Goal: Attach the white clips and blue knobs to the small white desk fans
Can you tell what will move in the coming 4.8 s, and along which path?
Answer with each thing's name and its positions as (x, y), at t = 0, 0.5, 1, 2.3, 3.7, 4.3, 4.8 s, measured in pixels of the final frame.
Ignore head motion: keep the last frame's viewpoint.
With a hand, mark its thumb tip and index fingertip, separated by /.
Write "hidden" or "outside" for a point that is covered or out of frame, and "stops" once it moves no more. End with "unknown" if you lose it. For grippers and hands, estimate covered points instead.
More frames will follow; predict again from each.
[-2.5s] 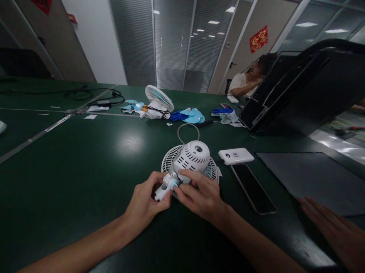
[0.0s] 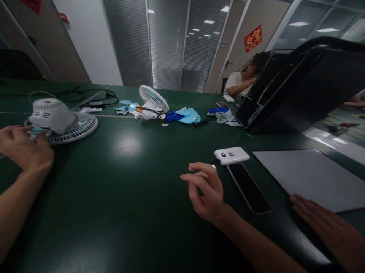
small white desk fan: hidden hidden (71, 122) (185, 162) stops
white plastic clip: hidden hidden (59, 149) (147, 188) (155, 179) (160, 188) (163, 188)
light blue knob: hidden (66, 147) (66, 147) (157, 189) (168, 189) (170, 181) (172, 183)
right hand: (194, 184)/(184, 178) (193, 184)/(183, 178) (191, 182)/(181, 178) (168, 200)/(161, 189) (174, 193)/(166, 185) (176, 191)/(168, 183) (175, 188)/(178, 189)

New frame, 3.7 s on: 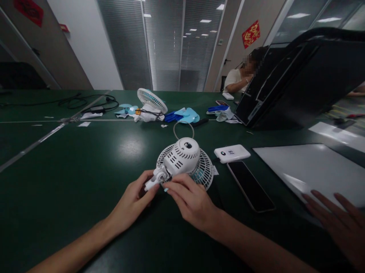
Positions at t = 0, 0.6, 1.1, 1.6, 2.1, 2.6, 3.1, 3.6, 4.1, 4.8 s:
white plastic clip: (155, 180) (159, 189) (162, 189) stops
light blue knob: (166, 189) (168, 181) (169, 183) stops
left hand: (159, 186)/(161, 175) (162, 198)/(165, 176) (165, 201)/(162, 181) stops
right hand: (172, 193)/(164, 185) (175, 191)/(166, 183) (173, 188)/(176, 189) (181, 191)/(173, 187) (174, 187)/(175, 184) (180, 191)/(174, 184) (181, 191)/(172, 186) (182, 191)/(172, 187) (180, 191)/(171, 187) (180, 188)/(176, 183)

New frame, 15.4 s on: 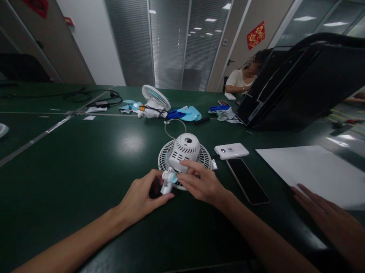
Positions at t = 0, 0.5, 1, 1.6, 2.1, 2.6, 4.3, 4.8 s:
white plastic clip: (168, 184) (167, 184) (166, 182) (166, 180) (165, 180) (161, 179) hidden hidden
light blue knob: (173, 179) (173, 180) (172, 177) (172, 176) (172, 176) (168, 173) hidden hidden
left hand: (170, 196)/(165, 180) (170, 196)/(164, 180) (170, 194)/(164, 178) (170, 192)/(164, 178) (169, 193)/(163, 177) (166, 182)/(170, 168) unknown
right hand: (185, 181)/(178, 177) (180, 184)/(178, 181) (181, 181)/(175, 177) (180, 183)/(174, 179) (181, 184)/(176, 181) (178, 183)/(171, 177) (175, 184)/(166, 180) (175, 184)/(166, 180)

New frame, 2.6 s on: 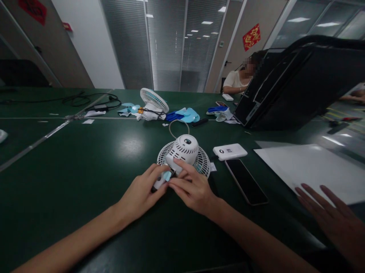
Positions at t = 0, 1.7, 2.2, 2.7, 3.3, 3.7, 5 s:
small white desk fan: hidden hidden (81, 120) (127, 138) (190, 162) stops
white plastic clip: hidden hidden (81, 144) (103, 158) (134, 176) (157, 190) (161, 174)
light blue knob: hidden hidden (91, 143) (91, 143) (128, 187) (153, 217) (173, 186)
right hand: (177, 185)/(169, 180) (174, 186)/(165, 182) (174, 186)/(165, 183) (174, 185)/(164, 180) (160, 213)/(165, 200) (161, 215)/(156, 206) (181, 184)/(172, 174)

